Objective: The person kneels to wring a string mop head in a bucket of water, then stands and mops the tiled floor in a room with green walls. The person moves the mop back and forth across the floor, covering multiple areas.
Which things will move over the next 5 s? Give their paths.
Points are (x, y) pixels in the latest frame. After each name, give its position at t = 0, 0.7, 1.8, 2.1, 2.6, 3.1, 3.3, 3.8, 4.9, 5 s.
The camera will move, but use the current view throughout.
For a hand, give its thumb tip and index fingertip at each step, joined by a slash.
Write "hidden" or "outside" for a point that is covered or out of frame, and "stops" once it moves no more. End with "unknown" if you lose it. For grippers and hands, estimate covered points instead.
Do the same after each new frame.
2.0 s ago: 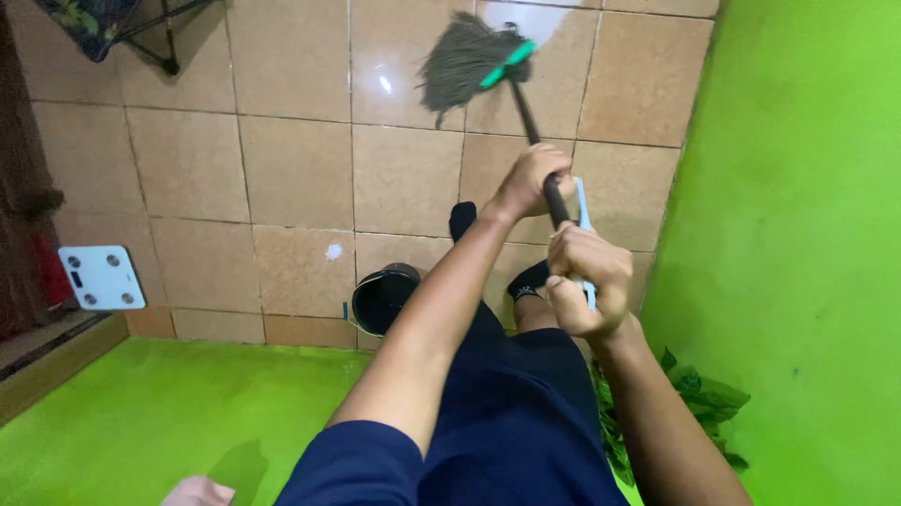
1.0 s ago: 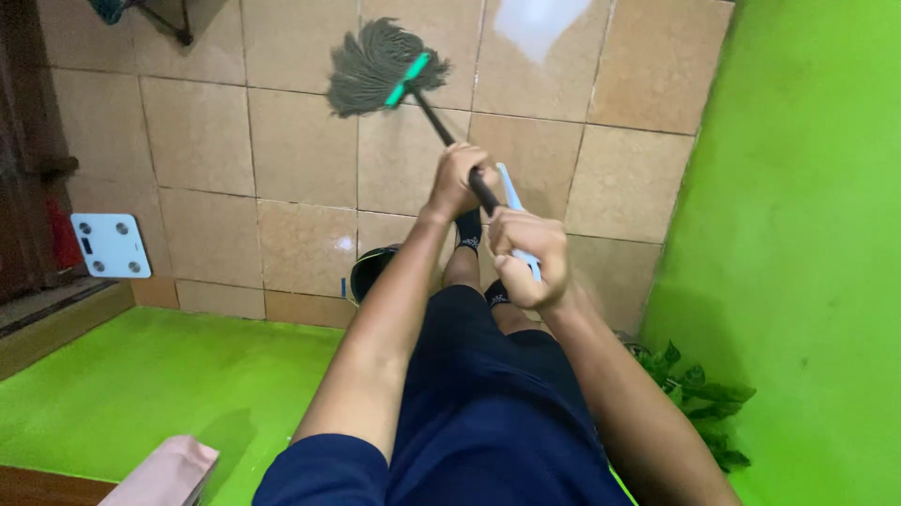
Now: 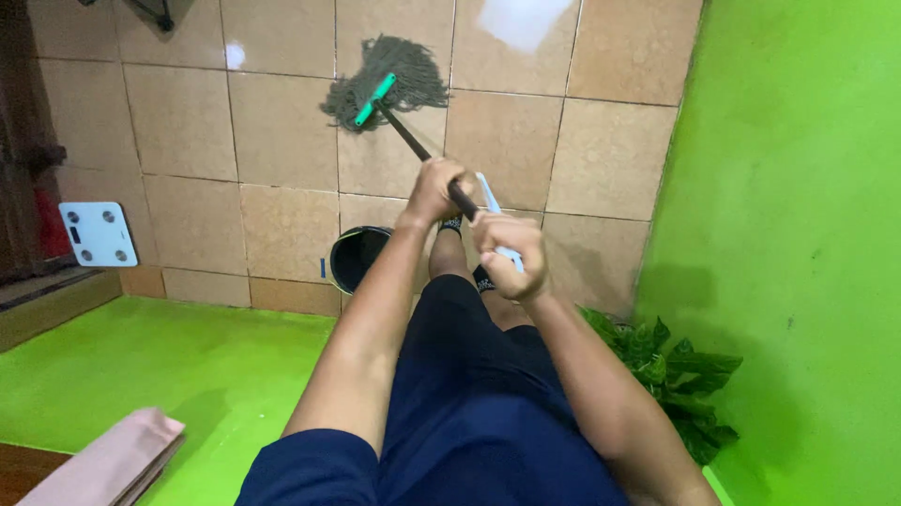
string mop with black handle and green clamp: (418, 149) (588, 187) (486, 210) (454, 217) (300, 214) (477, 216) (565, 236) (482, 227) (728, 262) (713, 257)
left hand: (468, 184)/(457, 192) (617, 240)/(599, 234) (522, 253)/(518, 250) (513, 257)/(498, 261) (367, 231)/(360, 238) (525, 252)/(513, 252) (590, 281)/(575, 274) (520, 260)/(512, 263) (706, 309)/(689, 299) (690, 305)/(676, 293)
right hand: (479, 255)/(488, 267) (594, 327)/(601, 341) (440, 339)/(454, 358) (449, 362)/(464, 369) (320, 332)/(338, 340) (451, 359)/(464, 379) (530, 362)/(537, 379) (546, 371)/(548, 372) (745, 409)/(741, 424) (738, 408)/(734, 422)

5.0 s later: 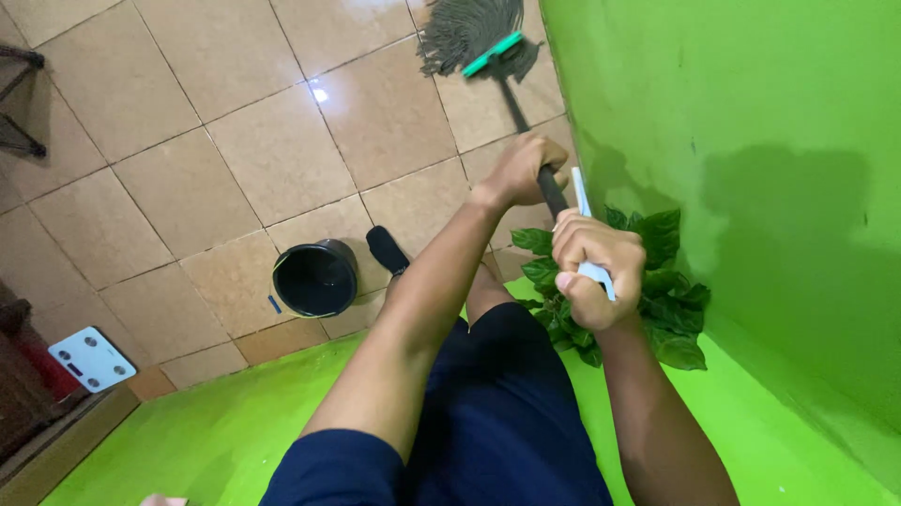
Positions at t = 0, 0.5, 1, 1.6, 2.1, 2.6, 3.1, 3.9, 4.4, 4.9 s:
string mop with black handle and green clamp: (518, 119) (375, 148) (520, 71) (490, 143) (286, 218) (417, 204) (283, 241) (322, 227) (267, 257) (177, 298)
left hand: (563, 180)/(541, 175) (443, 178)/(426, 185) (561, 116)/(546, 131) (552, 189)/(530, 189) (375, 228)/(357, 236) (484, 242)/(463, 236) (387, 252)/(380, 251) (412, 248)/(399, 246) (375, 260)/(364, 267) (277, 277)/(266, 288)
right hand: (551, 270)/(568, 285) (457, 259)/(478, 269) (561, 215)/(570, 231) (566, 288)/(574, 292) (333, 326)/(360, 334) (375, 350)/(396, 365) (343, 375)/(365, 369) (282, 373)/(314, 384) (269, 417)/(307, 408) (207, 385)/(237, 386)

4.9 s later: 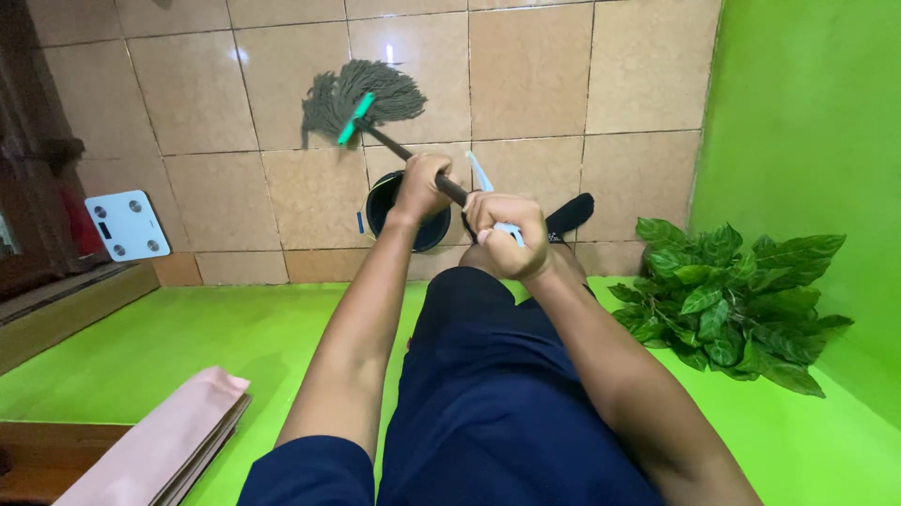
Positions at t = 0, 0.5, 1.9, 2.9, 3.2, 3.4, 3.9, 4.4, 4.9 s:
string mop with black handle and green clamp: (398, 149) (587, 141) (793, 139) (816, 95) (787, 122) (772, 99) (679, 181) (549, 226) (676, 77)
left hand: (454, 175)/(440, 182) (611, 198)/(592, 194) (749, 215)/(733, 203) (735, 207)/(725, 199) (686, 228)/(678, 216) (657, 195)/(659, 183) (581, 230)/(588, 209) (461, 248)/(472, 242) (571, 111)/(580, 92)
right hand: (470, 231)/(488, 245) (548, 264)/(566, 281) (811, 260)/(805, 286) outside/(875, 251) (844, 216)/(817, 236) (812, 219)/(767, 232) (587, 245)/(559, 251) (420, 228)/(407, 231) (602, 55)/(563, 55)

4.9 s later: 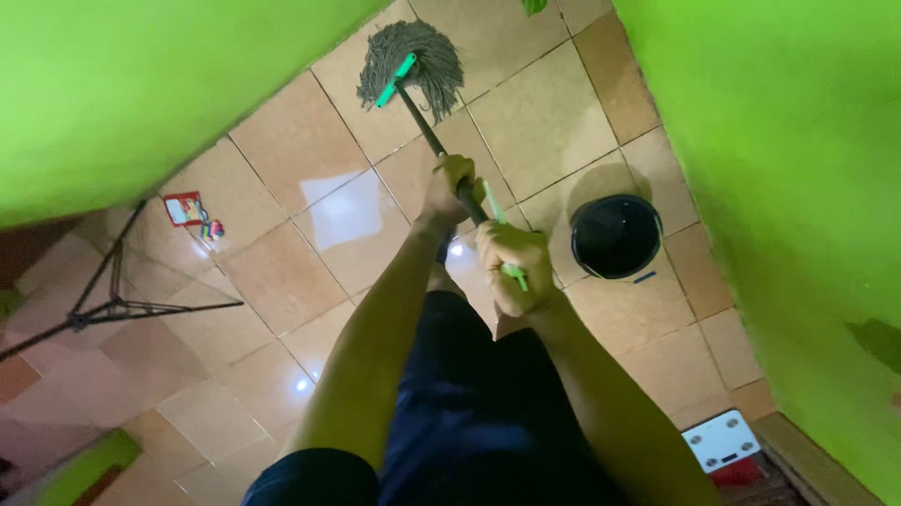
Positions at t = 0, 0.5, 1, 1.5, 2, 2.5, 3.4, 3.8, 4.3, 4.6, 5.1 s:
string mop with black handle and green clamp: (434, 143) (560, 161) (448, 139) (514, 234) (458, 253) (475, 277) (455, 180) (482, 325) (482, 318) (489, 391) (556, 474)
left hand: (483, 183)/(467, 187) (576, 229)/(568, 222) (481, 218)/(475, 212) (506, 290)/(499, 281) (457, 295)/(454, 286) (460, 321)/(454, 305) (431, 238)/(426, 219) (428, 345)/(432, 330) (424, 332)/(429, 317) (422, 382)/(426, 372) (496, 442)/(505, 448)
right hand: (474, 250)/(489, 278) (503, 287)/(515, 305) (456, 295)/(466, 306) (456, 374)/(451, 392) (412, 400)/(414, 410) (406, 425)/(401, 440) (365, 307)/(360, 323) (376, 382)/(357, 393) (377, 419)/(362, 427) (375, 474)/(363, 475) (478, 505)/(475, 501)

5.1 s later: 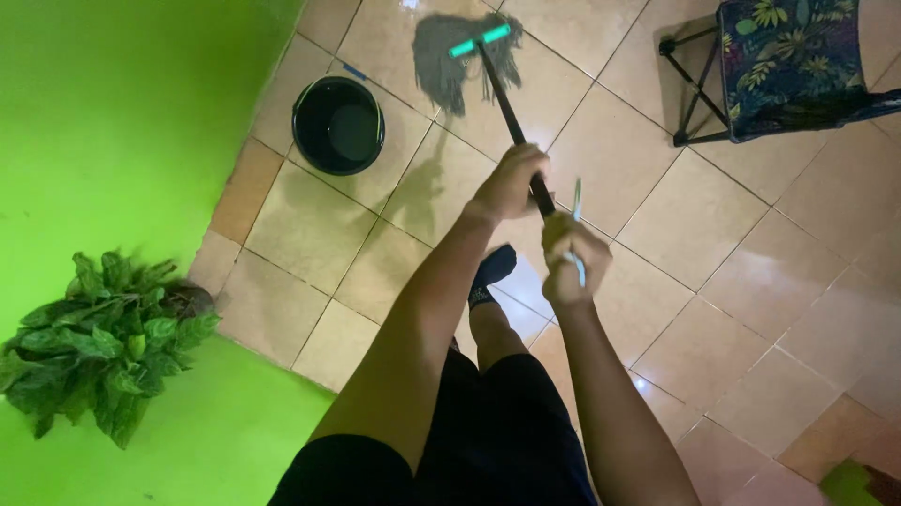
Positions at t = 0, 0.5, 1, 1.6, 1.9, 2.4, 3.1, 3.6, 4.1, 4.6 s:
string mop with black handle and green clamp: (515, 131) (516, 116) outside outside outside outside outside outside outside outside
left hand: (543, 194)/(541, 183) (545, 199)/(532, 197) (493, 24)/outside (466, 46)/(452, 46) outside (477, 3)/outside (598, 46)/(586, 26) outside outside outside
right hand: (552, 256)/(544, 265) (543, 255)/(546, 263) outside outside/(402, 14) outside outside outside outside outside outside

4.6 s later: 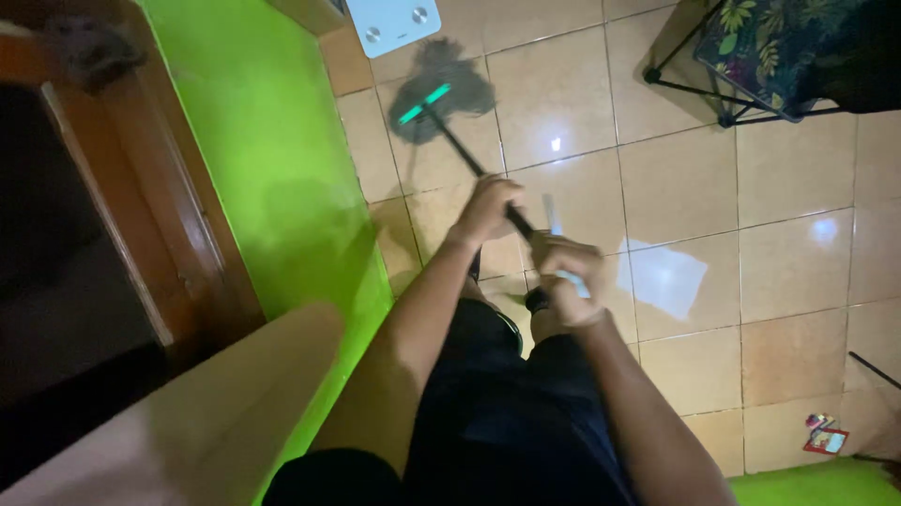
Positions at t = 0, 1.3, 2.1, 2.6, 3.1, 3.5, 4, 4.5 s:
string mop with black handle and green clamp: (472, 163) (535, 126) (678, 214) (643, 201) (813, 310) (788, 277) (801, 300) (808, 281)
left hand: (525, 213)/(516, 211) (549, 196)/(536, 192) (655, 285)/(649, 275) (621, 259)/(609, 249) (754, 354)/(744, 344) (730, 325)/(723, 316) (747, 343)/(736, 338) (741, 318)/(737, 317)
right hand: (536, 275)/(536, 284) (580, 254)/(579, 270) (671, 353)/(668, 357) (681, 326)/(660, 333) (791, 417)/(772, 421) (831, 417)/(832, 437) (838, 441)/(803, 446) (802, 405)/(785, 408)

